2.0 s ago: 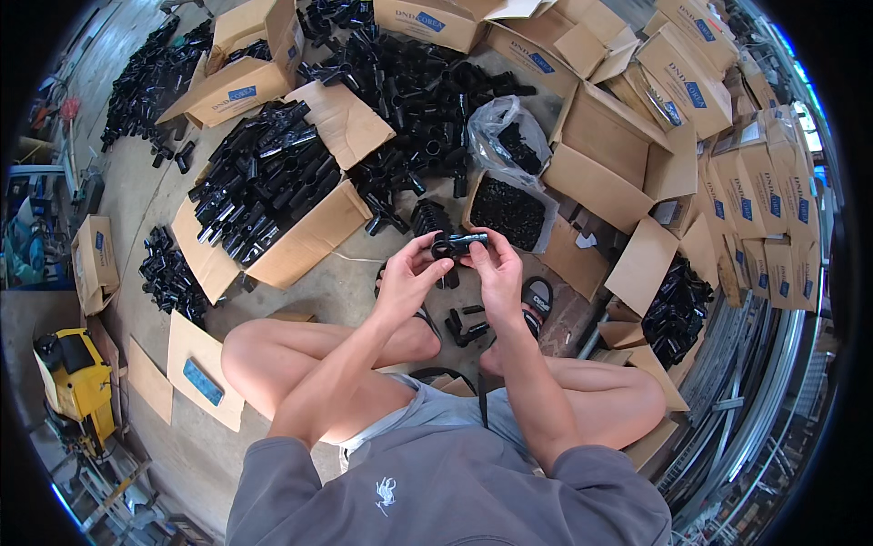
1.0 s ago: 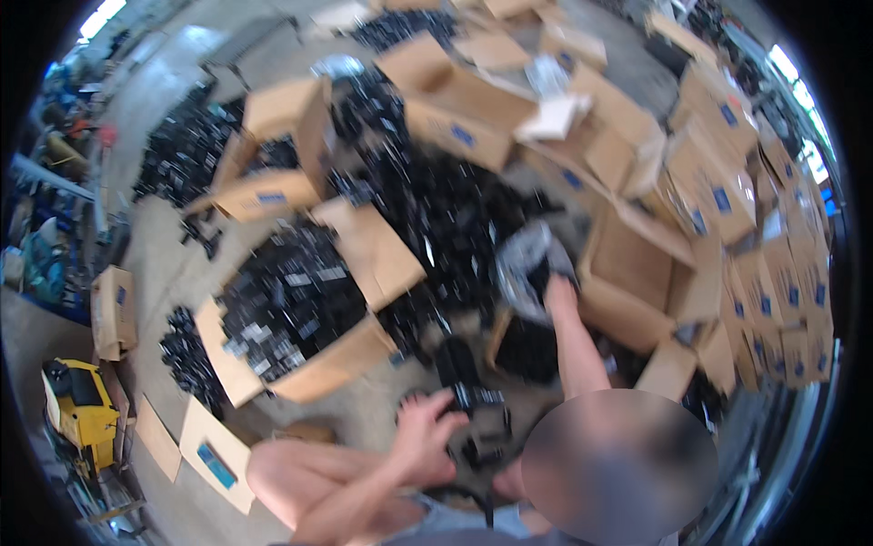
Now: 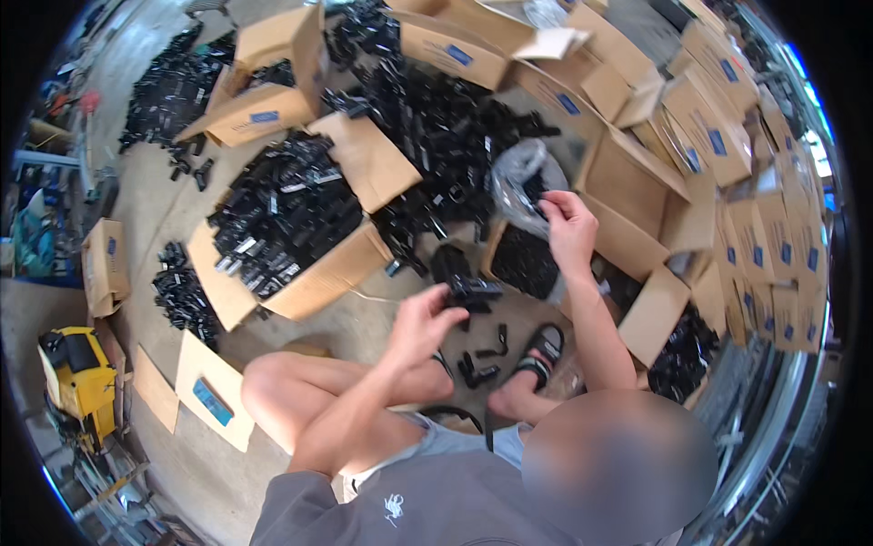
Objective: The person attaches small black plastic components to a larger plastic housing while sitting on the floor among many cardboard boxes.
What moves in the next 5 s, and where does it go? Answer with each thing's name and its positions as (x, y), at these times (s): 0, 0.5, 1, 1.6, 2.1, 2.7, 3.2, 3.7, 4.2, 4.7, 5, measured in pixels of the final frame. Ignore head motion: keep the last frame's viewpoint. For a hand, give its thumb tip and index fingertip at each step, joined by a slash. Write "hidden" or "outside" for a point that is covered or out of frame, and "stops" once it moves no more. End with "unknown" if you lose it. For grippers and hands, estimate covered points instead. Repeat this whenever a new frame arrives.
black L-shaped joint housing: (471, 293) (471, 325) (470, 333) (472, 333) (470, 330) (464, 335) (452, 325) (446, 342) (496, 344) (499, 350) (498, 351)
left hand: (463, 316)/(462, 298) (460, 339)/(457, 318) (461, 351)/(457, 323) (461, 353)/(459, 326) (461, 352)/(458, 316) (460, 342)/(467, 311) (447, 331)/(450, 300) (441, 356)/(435, 320) (496, 365)/(475, 314) (490, 363)/(481, 321) (494, 367)/(479, 322)
right hand: (545, 207)/(547, 201) (497, 320)/(497, 312) (492, 334)/(489, 323) (492, 333)/(495, 325) (487, 344)/(487, 326) (538, 263)/(537, 261) (534, 283)/(536, 276) (536, 272)/(530, 269) (515, 345)/(516, 336) (517, 356)/(522, 343) (518, 358)/(519, 344)

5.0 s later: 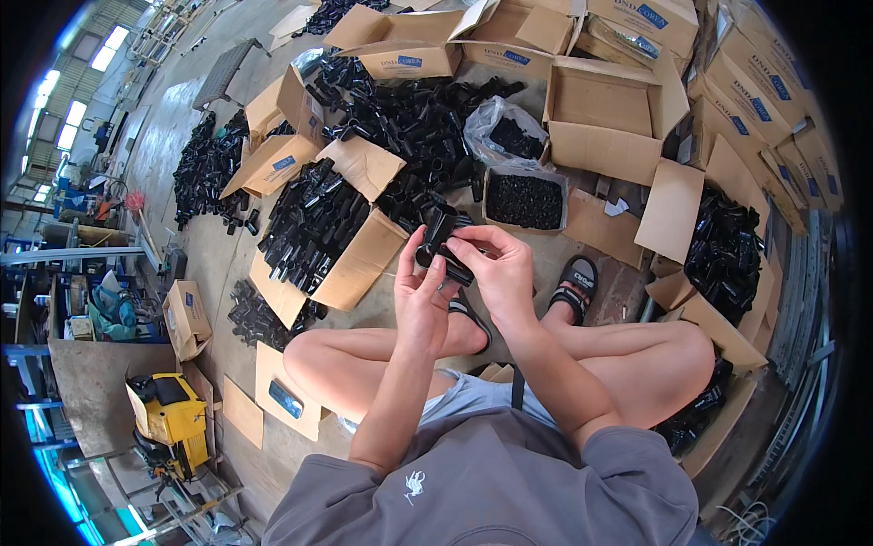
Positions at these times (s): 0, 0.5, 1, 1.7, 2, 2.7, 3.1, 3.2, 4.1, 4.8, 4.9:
black L-shaped joint housing: (438, 244) (435, 241) (439, 237) (438, 234) (439, 235) (430, 228) (437, 254) (438, 252) (422, 225) (403, 216) (409, 219)
left hand: (437, 257)/(420, 229) (440, 259)/(419, 227) (446, 257)/(424, 226) (441, 258)/(421, 227) (440, 259)/(421, 230) (430, 242)/(410, 214) (429, 257)/(431, 236) (429, 252)/(429, 235) (423, 228)/(422, 218) (380, 216)/(397, 212) (385, 220)/(401, 214)
right hand: (454, 243)/(456, 234) (453, 247)/(458, 238) (455, 243)/(459, 238) (452, 242)/(461, 233) (453, 243)/(461, 233) (446, 253)/(445, 236) (458, 259)/(459, 244) (455, 254)/(456, 242) (514, 142)/(510, 135) (457, 193)/(461, 187) (440, 213)/(445, 207)

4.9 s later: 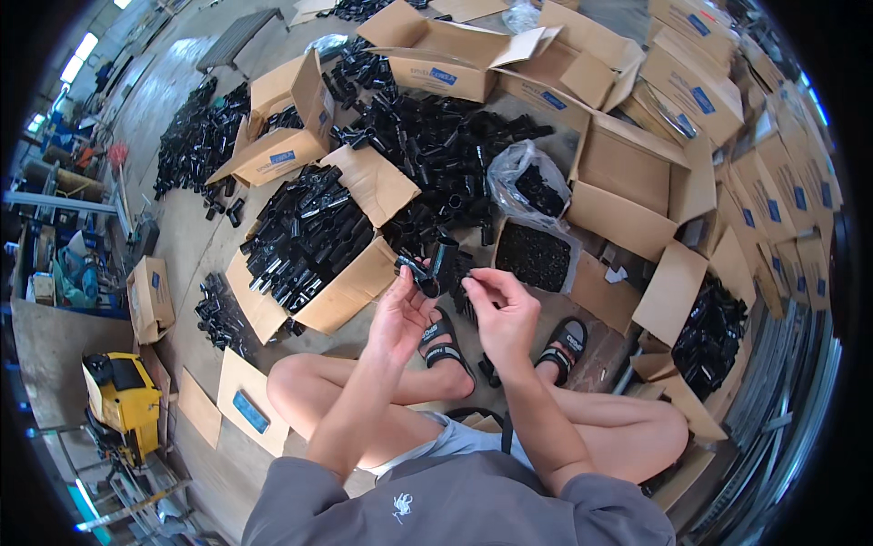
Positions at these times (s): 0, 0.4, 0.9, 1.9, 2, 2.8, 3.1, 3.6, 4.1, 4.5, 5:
black L-shaped joint housing: (428, 272) (457, 312) (478, 327) (469, 335) (465, 335) (458, 346) (463, 348) (458, 334) (461, 323) (464, 327) (468, 325)
left hand: (403, 268)/(419, 263) (431, 311)/(431, 289) (467, 344)/(448, 308) (456, 323)/(472, 313) (451, 324)/(464, 314) (435, 334)/(452, 319) (441, 338)/(454, 325) (440, 327)/(448, 311) (443, 320)/(443, 298) (454, 326)/(448, 302) (463, 327)/(454, 302)
right hand: (470, 281)/(476, 273) (490, 316)/(492, 307) (501, 326)/(498, 318) (481, 322)/(476, 317) (475, 323)/(476, 318) (536, 277)/(542, 271) (546, 271)/(546, 270) (540, 281)/(539, 271) (488, 324)/(487, 313) (487, 327)/(500, 312) (485, 324)/(495, 314)

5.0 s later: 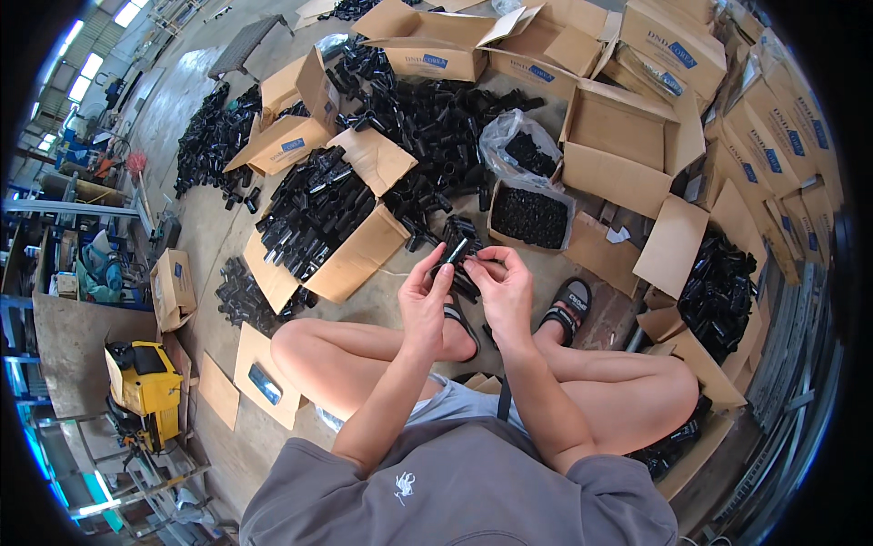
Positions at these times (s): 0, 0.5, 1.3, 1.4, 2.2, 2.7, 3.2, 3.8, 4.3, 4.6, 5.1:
black L-shaped joint housing: (454, 265) (456, 262) (465, 262) (465, 261) (458, 262) (447, 258) (490, 234) hidden hidden hidden hidden
left hand: (449, 266)/(441, 245) (453, 265)/(445, 244) (461, 267)/(454, 244) (460, 266)/(453, 243) (454, 267)/(446, 246) (441, 268)/(437, 247) (481, 245)/(479, 220) (638, 273)/(633, 242) (469, 317)/(465, 309) (487, 281)/(484, 273) (465, 272)/(463, 257)
right hand: (470, 263)/(480, 253) (474, 259)/(480, 255) (475, 260)/(473, 254) (475, 260)/(472, 254) (470, 264)/(469, 255) (458, 263)/(456, 257) (497, 242)/(485, 240) (518, 243)/(505, 237) (571, 261)/(556, 261) (517, 305)/(531, 300) (523, 310)/(531, 302)

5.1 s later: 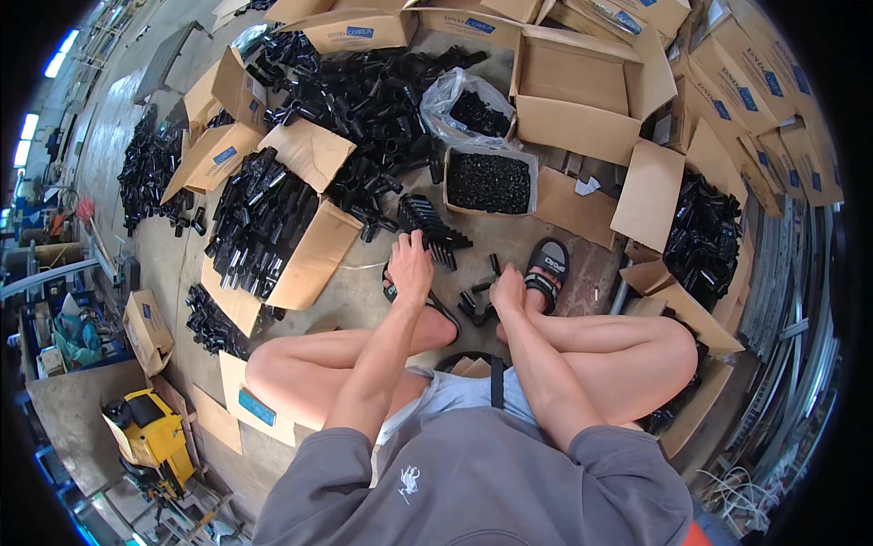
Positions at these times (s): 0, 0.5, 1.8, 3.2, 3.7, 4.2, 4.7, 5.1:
black L-shaped joint half shell: (442, 253) (446, 256) (444, 295) (419, 257) (419, 229) (408, 222) (396, 231) (378, 251)
black L-shaped joint half shell: (491, 276) (491, 262) (439, 270) (437, 251) (432, 232) (423, 225) (409, 230) (392, 239)
left hand: (428, 254)/(422, 239) (437, 253)/(430, 244) (443, 306)/(453, 286) (411, 256)/(407, 240) (410, 237)/(403, 221) (407, 231)/(402, 217) (381, 236)/(389, 224) (360, 247)/(362, 228)
right hand: (497, 280)/(504, 270) (499, 265)/(506, 258) (442, 278)/(439, 261) (445, 246)/(447, 234) (489, 122)/(487, 117) (488, 129)/(485, 127) (445, 184)/(447, 173) (427, 251)/(433, 244)

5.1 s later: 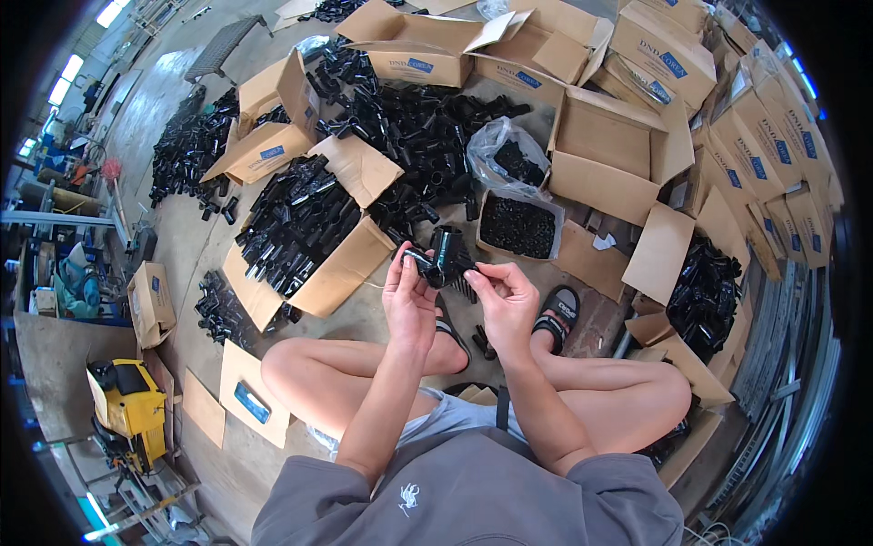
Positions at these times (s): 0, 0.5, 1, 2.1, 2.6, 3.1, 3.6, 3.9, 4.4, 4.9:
black L-shaped joint half shell: (432, 263) (449, 279) (467, 287) (473, 288) (465, 304) (459, 323) (465, 317) (463, 321) (460, 269) (460, 275)
black L-shaped joint half shell: (438, 258) (457, 273) (477, 281) (477, 281) (466, 299) (460, 317) (468, 315) (466, 319) (462, 266) (462, 271)
left hand: (406, 261)/(409, 245) (422, 274)/(411, 250) (447, 288)/(433, 258) (455, 278)/(468, 277) (447, 290)/(461, 288) (437, 307)/(444, 304) (444, 304)/(450, 302) (440, 303)/(444, 301) (451, 278)/(448, 267) (453, 289)/(447, 274)
right hand: (469, 274)/(475, 268) (476, 285)/(483, 278) (494, 290)/(500, 282) (482, 280)/(473, 276) (523, 234)/(525, 231) (533, 243)/(531, 241) (520, 250)/(523, 244) (522, 237)/(526, 229) (484, 277)/(487, 268) (471, 285)/(473, 276)

